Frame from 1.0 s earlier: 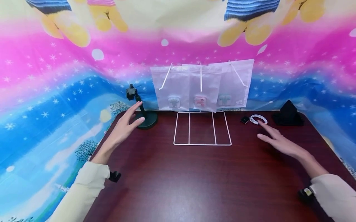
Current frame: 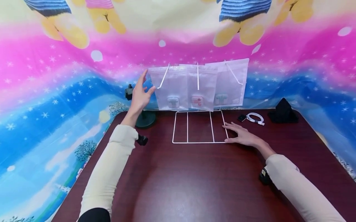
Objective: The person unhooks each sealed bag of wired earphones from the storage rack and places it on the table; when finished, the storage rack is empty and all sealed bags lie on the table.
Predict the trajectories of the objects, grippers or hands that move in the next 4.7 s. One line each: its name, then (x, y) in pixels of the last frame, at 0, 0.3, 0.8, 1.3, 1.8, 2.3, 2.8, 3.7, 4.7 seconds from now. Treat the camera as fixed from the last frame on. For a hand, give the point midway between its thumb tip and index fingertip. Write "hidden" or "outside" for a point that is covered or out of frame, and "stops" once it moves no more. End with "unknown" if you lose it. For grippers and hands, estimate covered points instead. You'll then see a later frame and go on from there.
sealed bag with light blue earphones: (169, 89) (169, 89) (171, 88) (169, 90) (167, 99) (163, 108) (159, 111) (150, 130) (153, 149)
left hand: (149, 78) (148, 73) (151, 72) (151, 75) (148, 83) (142, 92) (136, 94) (128, 112) (137, 129)

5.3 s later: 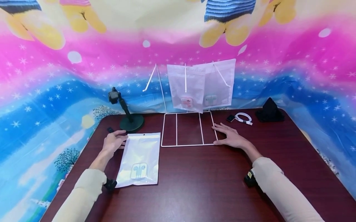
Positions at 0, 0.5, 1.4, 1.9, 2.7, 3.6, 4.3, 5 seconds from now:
sealed bag with pink earphones: (186, 88) (186, 88) (186, 88) (186, 88) (184, 92) (185, 112) (176, 121) (126, 137)
left hand: (124, 133) (126, 117) (159, 85) (167, 78) (168, 79) (165, 92) (152, 98) (102, 116)

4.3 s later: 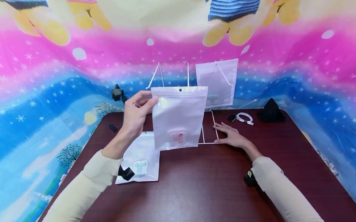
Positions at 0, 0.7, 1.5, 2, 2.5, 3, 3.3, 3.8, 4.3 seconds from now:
sealed bag with pink earphones: (179, 118) (131, 132) (88, 146) (91, 154) (97, 156) (100, 158) stops
left hand: (155, 95) (105, 113) (62, 125) (71, 130) (81, 132) (86, 138) (86, 137) (103, 124) (141, 122)

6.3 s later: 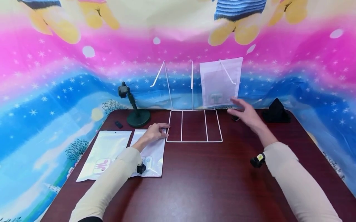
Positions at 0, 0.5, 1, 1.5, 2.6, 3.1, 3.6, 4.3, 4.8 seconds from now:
sealed bag with mint green earphones: (220, 83) (220, 83) (221, 85) (226, 95) (238, 112) (245, 132) (251, 143) (249, 148) (248, 150)
right hand: (226, 104) (237, 76) (235, 76) (236, 77) (255, 87) (257, 106) (260, 116) (253, 126) (258, 124)

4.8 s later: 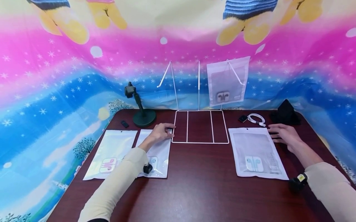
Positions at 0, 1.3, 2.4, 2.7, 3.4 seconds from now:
sealed bag with black earphones: (228, 82) (228, 82) (229, 86) (230, 90) (239, 107)
right hand: (266, 126) (253, 75) (241, 71) (241, 74) (255, 85)

